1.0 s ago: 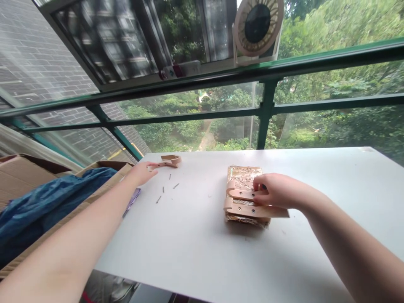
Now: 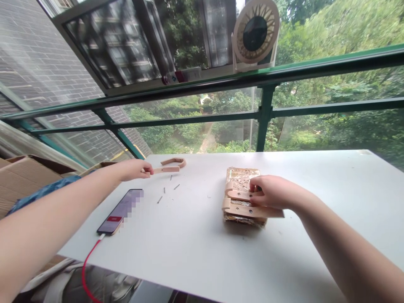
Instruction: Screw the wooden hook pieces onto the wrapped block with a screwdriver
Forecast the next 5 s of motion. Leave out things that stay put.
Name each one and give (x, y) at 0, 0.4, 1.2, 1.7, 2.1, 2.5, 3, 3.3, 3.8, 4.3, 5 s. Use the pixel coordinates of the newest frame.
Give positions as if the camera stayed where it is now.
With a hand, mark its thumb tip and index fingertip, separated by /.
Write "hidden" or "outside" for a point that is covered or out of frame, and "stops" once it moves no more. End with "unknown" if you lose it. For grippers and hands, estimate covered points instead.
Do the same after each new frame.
wooden hook piece: (164, 170) (204, 164) (247, 172) (247, 182) stops
small black-handled screwdriver: hidden (261, 176) (276, 168) (277, 176) (277, 177) (277, 178) (277, 179) (277, 180) (276, 180) (276, 179) (282, 172)
left hand: (150, 178)/(151, 175) (184, 174)/(189, 169) (225, 166)/(231, 167) (228, 175)/(234, 177) (227, 176)/(233, 175) (227, 177)/(232, 176) (226, 177)/(232, 176) (227, 178)/(232, 177) (226, 178)/(232, 176) (226, 178)/(232, 175) (217, 174)/(224, 168)
right hand: (255, 200)/(256, 195) (255, 186)/(252, 172) (264, 172)/(271, 169) (267, 180)/(265, 177) (266, 183)/(263, 183) (267, 184)/(264, 184) (264, 184)/(261, 186) (262, 183)/(262, 188) (262, 183)/(261, 186) (262, 182)/(260, 182) (276, 160)/(278, 163)

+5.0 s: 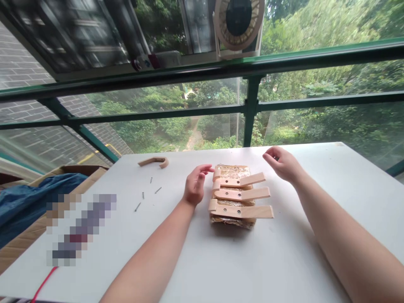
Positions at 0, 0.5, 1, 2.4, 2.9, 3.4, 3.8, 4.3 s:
metal screw: (143, 195) hidden hidden hidden (234, 180) (235, 181) (234, 182) hidden
left hand: (203, 174)/(211, 166) (157, 184)/(156, 177) (149, 194)/(149, 191) (232, 172)/(230, 170) (224, 179)/(227, 177) (223, 183)/(227, 181) (223, 182)/(226, 182) (224, 182)/(226, 185)

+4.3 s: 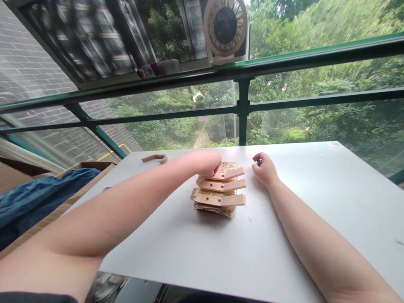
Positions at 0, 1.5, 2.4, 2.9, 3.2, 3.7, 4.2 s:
small black-handled screwdriver: hidden (249, 167) (220, 153) (216, 152) (216, 153) (211, 154) (215, 152)

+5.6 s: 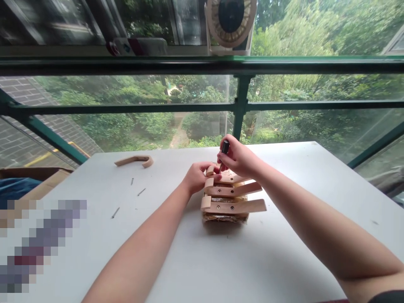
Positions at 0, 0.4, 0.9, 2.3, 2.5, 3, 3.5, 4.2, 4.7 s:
left hand: (222, 179)/(219, 174) (223, 178)/(220, 173) (223, 179)/(222, 177) (211, 184)/(214, 171) stops
right hand: (220, 156)/(222, 151) (219, 156)/(223, 152) (217, 158)/(222, 154) (220, 157)/(214, 149) (225, 154)/(214, 148) (216, 157)/(226, 155) (220, 155)/(215, 152) (226, 156)/(217, 149) (218, 158)/(219, 153)

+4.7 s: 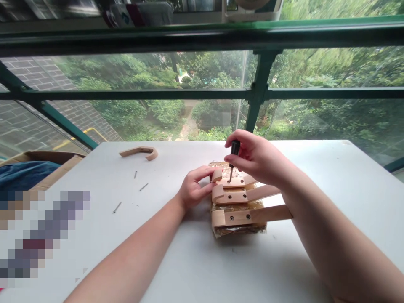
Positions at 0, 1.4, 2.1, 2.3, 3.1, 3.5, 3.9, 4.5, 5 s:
right hand: (228, 160)/(230, 154) (237, 158)/(230, 153) (235, 160)/(227, 152) (242, 161)/(226, 148) (234, 164)/(238, 161) (230, 163)/(231, 159) (237, 161)/(230, 150) (232, 164)/(236, 155) (230, 165)/(229, 162)

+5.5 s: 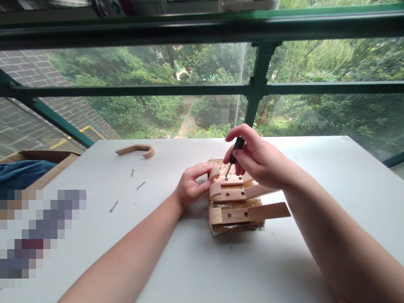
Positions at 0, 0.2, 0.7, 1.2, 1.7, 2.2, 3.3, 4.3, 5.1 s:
right hand: (238, 157)/(230, 146) (231, 157)/(232, 151) (229, 157)/(229, 154) (238, 156)/(231, 145) (229, 155)/(245, 149) (230, 156)/(233, 155) (225, 158)/(235, 159) (241, 162)/(234, 152) (230, 160)/(228, 153)

